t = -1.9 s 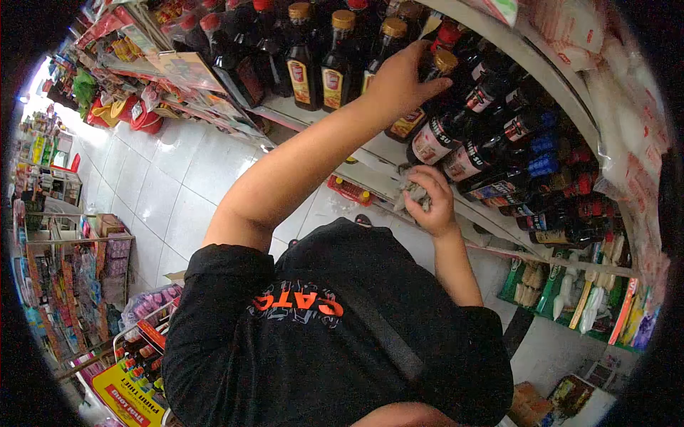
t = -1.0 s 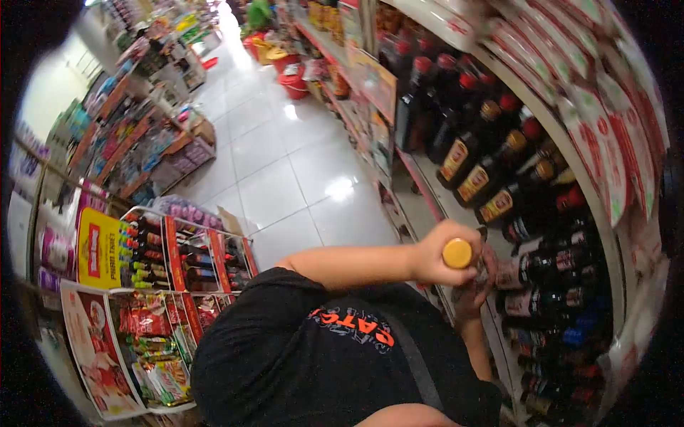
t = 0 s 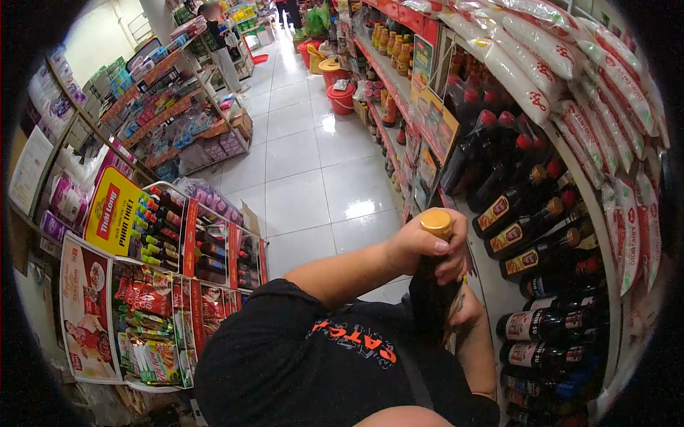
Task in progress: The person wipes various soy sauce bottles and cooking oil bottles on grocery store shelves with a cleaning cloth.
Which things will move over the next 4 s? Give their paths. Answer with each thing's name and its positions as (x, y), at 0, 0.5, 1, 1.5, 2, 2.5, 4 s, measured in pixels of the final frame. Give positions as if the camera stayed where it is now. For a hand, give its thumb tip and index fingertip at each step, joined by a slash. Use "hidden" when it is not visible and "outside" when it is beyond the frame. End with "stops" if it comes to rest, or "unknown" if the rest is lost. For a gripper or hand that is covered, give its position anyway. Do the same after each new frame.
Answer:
gold-capped soy sauce bottle with yellow label: (434, 286) (479, 247) (470, 237) (467, 277) (471, 253) (487, 256) (471, 295)
grey cleaning cloth: hidden hidden (487, 282) (516, 234) (439, 237) (501, 283) (435, 269)
left hand: (442, 244)/(450, 246) (453, 316)/(469, 258) (437, 306)/(453, 244) (419, 329)/(449, 270) (411, 319)/(448, 262) (430, 312)/(445, 243) (409, 323)/(447, 278)
right hand: (452, 323)/(427, 279) (468, 292)/(494, 254) (467, 289)/(495, 253) (528, 250)/(549, 217) (471, 293)/(482, 224) (476, 282)/(512, 241) (484, 324)/(526, 232)

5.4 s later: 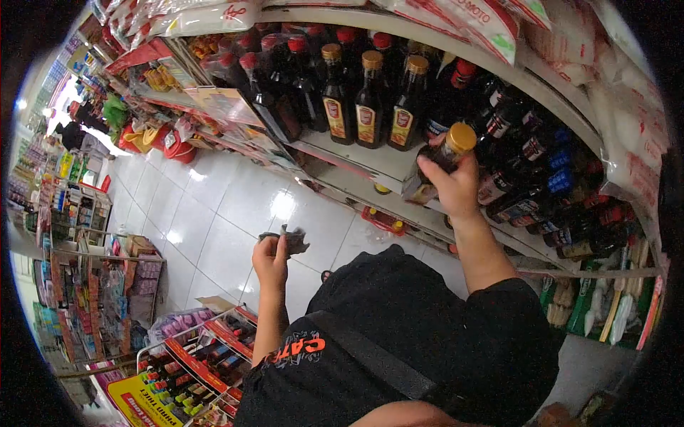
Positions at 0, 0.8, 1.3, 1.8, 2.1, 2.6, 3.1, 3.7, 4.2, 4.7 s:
gold-capped soy sauce bottle with yellow label: (435, 168) (435, 137) stops
black-capped soy sauce bottle with pale label: (478, 147) (478, 147) (478, 147) (470, 161) (470, 161) (470, 160) (464, 169) (379, 243) (371, 244) (375, 230)
grey cleaning cloth: (287, 241) (312, 238) (311, 237) (319, 223) (328, 219) (330, 222) (327, 222) hidden hidden hidden
left hand: (284, 237)/(282, 244) (305, 236)/(301, 240) (310, 234)/(304, 238) (322, 234)/(313, 224) (330, 230)/(324, 221) (333, 232)/(326, 223) (330, 233)/(326, 224) (362, 221)/(376, 212) (346, 241)/(366, 216) (356, 244)/(364, 200)
right hand: (421, 161)/(437, 141) (441, 97)/(465, 74) (449, 92)/(465, 75) (505, 128)/(516, 108) (492, 119)/(501, 100) (487, 112)/(502, 95) (473, 142)/(484, 127) (380, 230)/(387, 198) (361, 219)/(367, 189) (359, 205)/(368, 182)

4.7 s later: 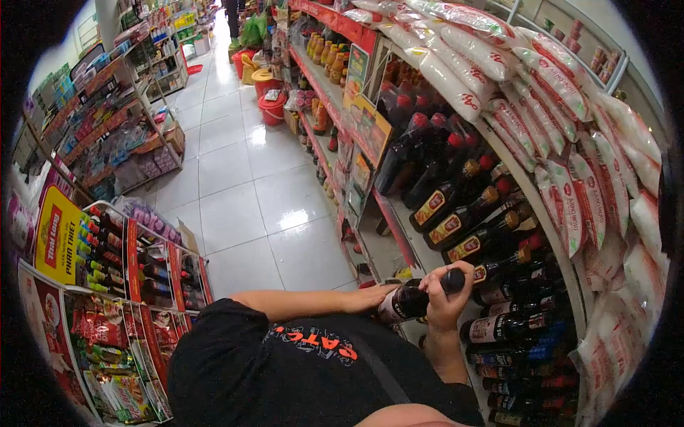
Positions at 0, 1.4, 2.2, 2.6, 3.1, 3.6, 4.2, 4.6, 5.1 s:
black-capped soy sauce bottle with pale label: (411, 300) (420, 295) (397, 301) (394, 287) (368, 266) (389, 279) (412, 292) (460, 313) (491, 303)
grey cleaning cloth: hidden (411, 264) (391, 270) (394, 281) (398, 295) (427, 258) (447, 304) (427, 305) (408, 306)
left hand: (395, 299)/(414, 276) (391, 303)/(419, 272) (373, 330)/(404, 276) (375, 318)/(405, 270) (364, 274)/(380, 256) (387, 295)/(404, 267) (402, 312)/(431, 291) (441, 292)/(444, 298) (410, 293)/(410, 301)
right hand: (432, 276)/(448, 267) (443, 271)/(462, 259) (418, 288)/(435, 273) (441, 286)/(433, 230) (391, 301)/(391, 297) (417, 273)/(418, 262) (465, 294)/(478, 269) (495, 296)/(502, 292) (512, 284)/(518, 286)

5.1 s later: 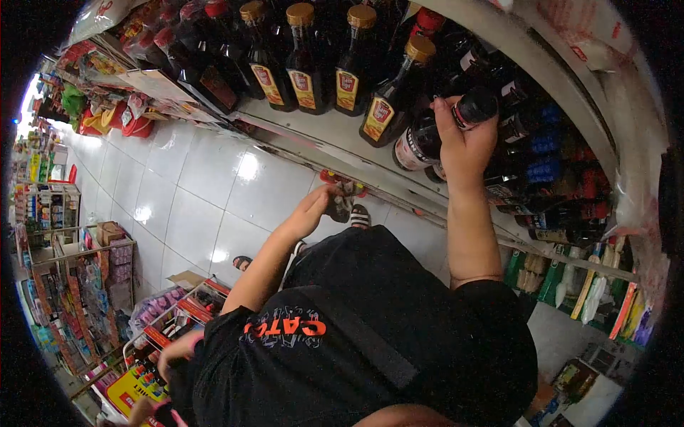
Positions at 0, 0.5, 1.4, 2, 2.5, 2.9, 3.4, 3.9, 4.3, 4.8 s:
black-capped soy sauce bottle with pale label: (433, 137) (432, 128) (446, 144) (446, 144) hidden hidden hidden hidden hidden hidden
grey cleaning cloth: (339, 203) (309, 212) (432, 307) (502, 369) (547, 336) (576, 292) hidden hidden hidden hidden
blue-capped cooking oil bottle: hidden hidden hidden hidden hidden hidden hidden hidden (591, 130) (595, 96)
left hand: (325, 192)/(339, 193) (294, 209)/(309, 199) (427, 300)/(432, 293) (524, 364)/(520, 362) (569, 281)/(562, 279) (582, 230)/(574, 229) (580, 165)/(573, 166) (580, 105)/(576, 106) (572, 91)/(568, 93) (589, 84)/(584, 77)
right hand: (439, 104)/(452, 100) (446, 82)/(498, 77) (430, 303)/(462, 289) (505, 368)/(510, 364) (554, 336)/(550, 330) (581, 285)/(577, 286) (609, 179)/(611, 172) (606, 129)/(611, 126) (597, 128)/(598, 125) (599, 94)/(596, 88)

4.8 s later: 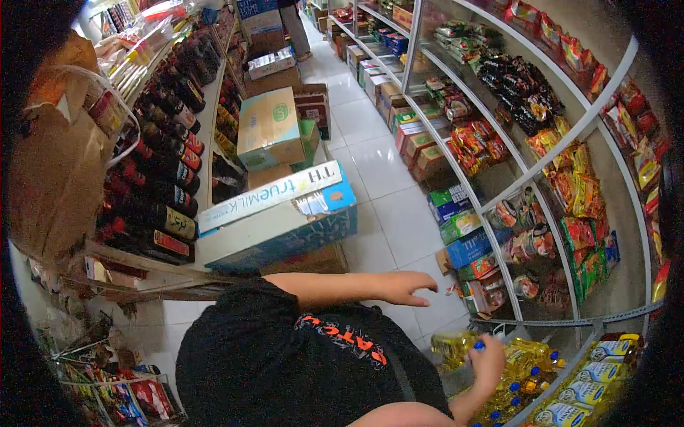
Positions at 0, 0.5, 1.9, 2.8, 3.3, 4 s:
grey cleaning cloth: hidden (349, 162) (270, 121) (297, 178) (278, 162) (244, 132)
blue-capped cooking oil bottle: (454, 348) (323, 168) (266, 144) (256, 147) (274, 160) (275, 143)
left hand: (426, 306)/(436, 291) (322, 194)/(318, 133) (267, 149)/(246, 139) (239, 144)/(226, 139) (268, 147)/(240, 134) (267, 144)/(257, 137)
right hand: (472, 353)/(483, 340) (346, 158)/(335, 131) (279, 129)/(265, 117) (310, 188)/(300, 190) (272, 151)/(258, 158) (274, 91)/(238, 93)

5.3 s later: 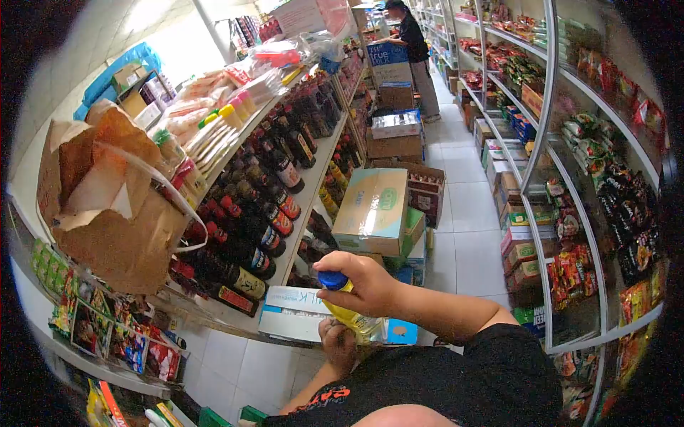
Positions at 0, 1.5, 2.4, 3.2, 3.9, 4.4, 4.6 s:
grey cleaning cloth: (340, 339) (356, 335) (370, 295) (344, 310) (365, 304) (342, 302) (368, 299)
blue-capped cooking oil bottle: (352, 306) (324, 327) (324, 315) (328, 349) (294, 316) (275, 324) (282, 336)
left hand: (349, 329)/(344, 328) (292, 331)/(326, 269) (335, 314)/(313, 286) (349, 364)/(329, 338) (276, 319)/(279, 297) (262, 331)/(258, 313) (272, 356)/(262, 330)
right hand: (321, 298)/(317, 265) (361, 362)/(359, 360) (365, 284)/(370, 281) (346, 310)/(341, 302) (361, 296)/(363, 287) (343, 312)/(341, 300) (368, 292)/(369, 286)

